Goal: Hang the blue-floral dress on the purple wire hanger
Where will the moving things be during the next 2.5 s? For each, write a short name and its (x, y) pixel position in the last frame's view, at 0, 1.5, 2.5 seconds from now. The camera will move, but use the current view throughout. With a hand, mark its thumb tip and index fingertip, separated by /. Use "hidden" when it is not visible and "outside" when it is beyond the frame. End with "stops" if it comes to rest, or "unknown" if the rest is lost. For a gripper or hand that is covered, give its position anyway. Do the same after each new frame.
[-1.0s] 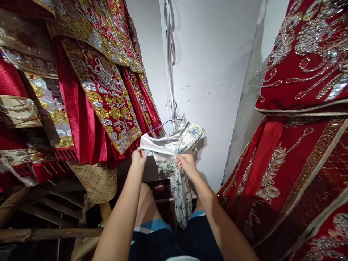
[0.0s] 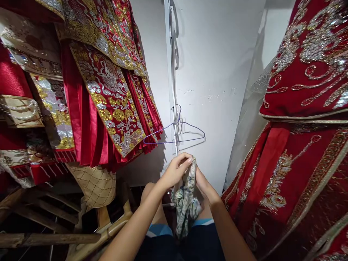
blue-floral dress: (186, 196) (176, 171) (182, 172)
purple wire hanger: (175, 132) (184, 132) (178, 126)
left hand: (191, 159)/(191, 161) (158, 138)/(162, 136) (149, 138)/(148, 140)
right hand: (193, 160)/(184, 169) (196, 146)/(197, 149) (221, 132)/(212, 136)

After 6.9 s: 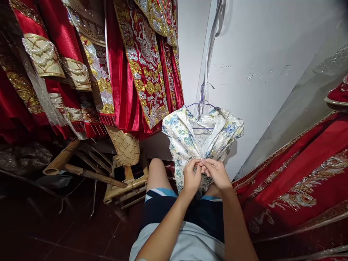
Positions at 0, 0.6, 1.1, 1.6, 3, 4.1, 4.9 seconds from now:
blue-floral dress: (198, 149) (199, 147) (199, 152) (192, 149) (204, 174) (195, 159) (204, 155)
left hand: (200, 164)/(203, 163) (198, 167)/(202, 169) (205, 116)/(208, 112) (157, 107)/(161, 113) (192, 175)/(185, 173) unknown
right hand: (201, 159)/(200, 166) (208, 110)/(209, 112) (209, 113)/(210, 120) (203, 137)/(203, 143) (218, 142)/(211, 137) (218, 136)/(215, 137) (244, 123)/(245, 107)

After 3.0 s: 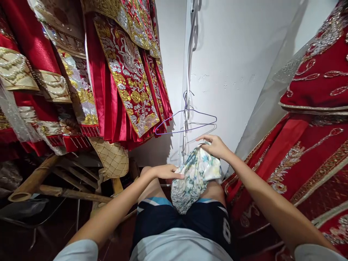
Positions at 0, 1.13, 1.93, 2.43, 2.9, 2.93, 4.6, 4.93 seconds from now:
blue-floral dress: (193, 178) (185, 164) (192, 159) (194, 150) (188, 154) (187, 154) (188, 156) (184, 151)
purple wire hanger: (186, 121) hidden (192, 116) (189, 107) (188, 109) (188, 109) (190, 113) (181, 110)
right hand: (203, 146)/(197, 142) (203, 139)/(201, 140) (224, 126)/(224, 112) (217, 114)/(216, 119) (215, 122)/(208, 126) (218, 120)/(209, 125) (205, 129)/(212, 114) (201, 127)/(207, 111)

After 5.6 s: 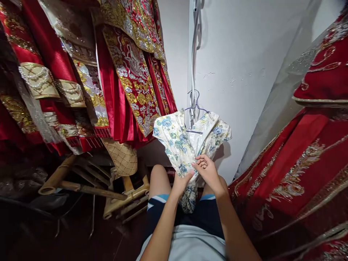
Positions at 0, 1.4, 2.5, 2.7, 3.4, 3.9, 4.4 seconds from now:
blue-floral dress: (189, 152) (197, 152) (197, 149) (196, 148) (197, 153) (196, 152) (188, 154)
left hand: (194, 172)/(189, 163) (206, 176)/(204, 166) (201, 178)/(199, 173) (197, 158)/(196, 150) (198, 115)/(198, 120) (197, 111)/(198, 117) (155, 123)/(154, 123)
right hand: (193, 163)/(197, 161) (203, 162)/(203, 162) (201, 112)/(202, 114) (201, 113)/(202, 115) (204, 114)/(204, 115) (199, 127)/(197, 129) (190, 149)/(190, 151)

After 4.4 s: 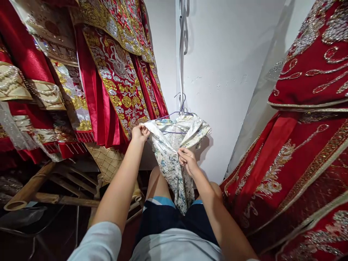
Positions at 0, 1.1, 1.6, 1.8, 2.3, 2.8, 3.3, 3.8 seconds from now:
blue-floral dress: (177, 156) (193, 151) (192, 169) (185, 186) (189, 183) (178, 171) (174, 171) (177, 161)
purple wire hanger: (177, 120) (183, 119) (180, 122) (180, 122) (180, 122) (180, 122) (180, 122) (191, 120)
right hand: (178, 151)/(179, 153) (199, 158)/(199, 159) (198, 158)/(199, 166) (199, 148)/(193, 161) (187, 154)/(181, 147) (187, 133)/(184, 124) (189, 137)/(184, 135) (194, 138)/(191, 139)

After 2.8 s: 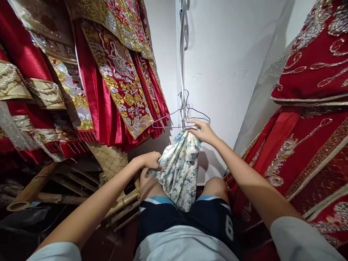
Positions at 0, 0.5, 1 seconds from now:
blue-floral dress: (181, 168) (177, 168) (180, 158)
purple wire hanger: (182, 118) (182, 118) (193, 117)
left hand: (162, 170)/(157, 165) (162, 150)/(156, 154) (154, 124)/(154, 128)
right hand: (189, 130)/(186, 122) (190, 134)/(186, 132) (197, 135)/(194, 136)

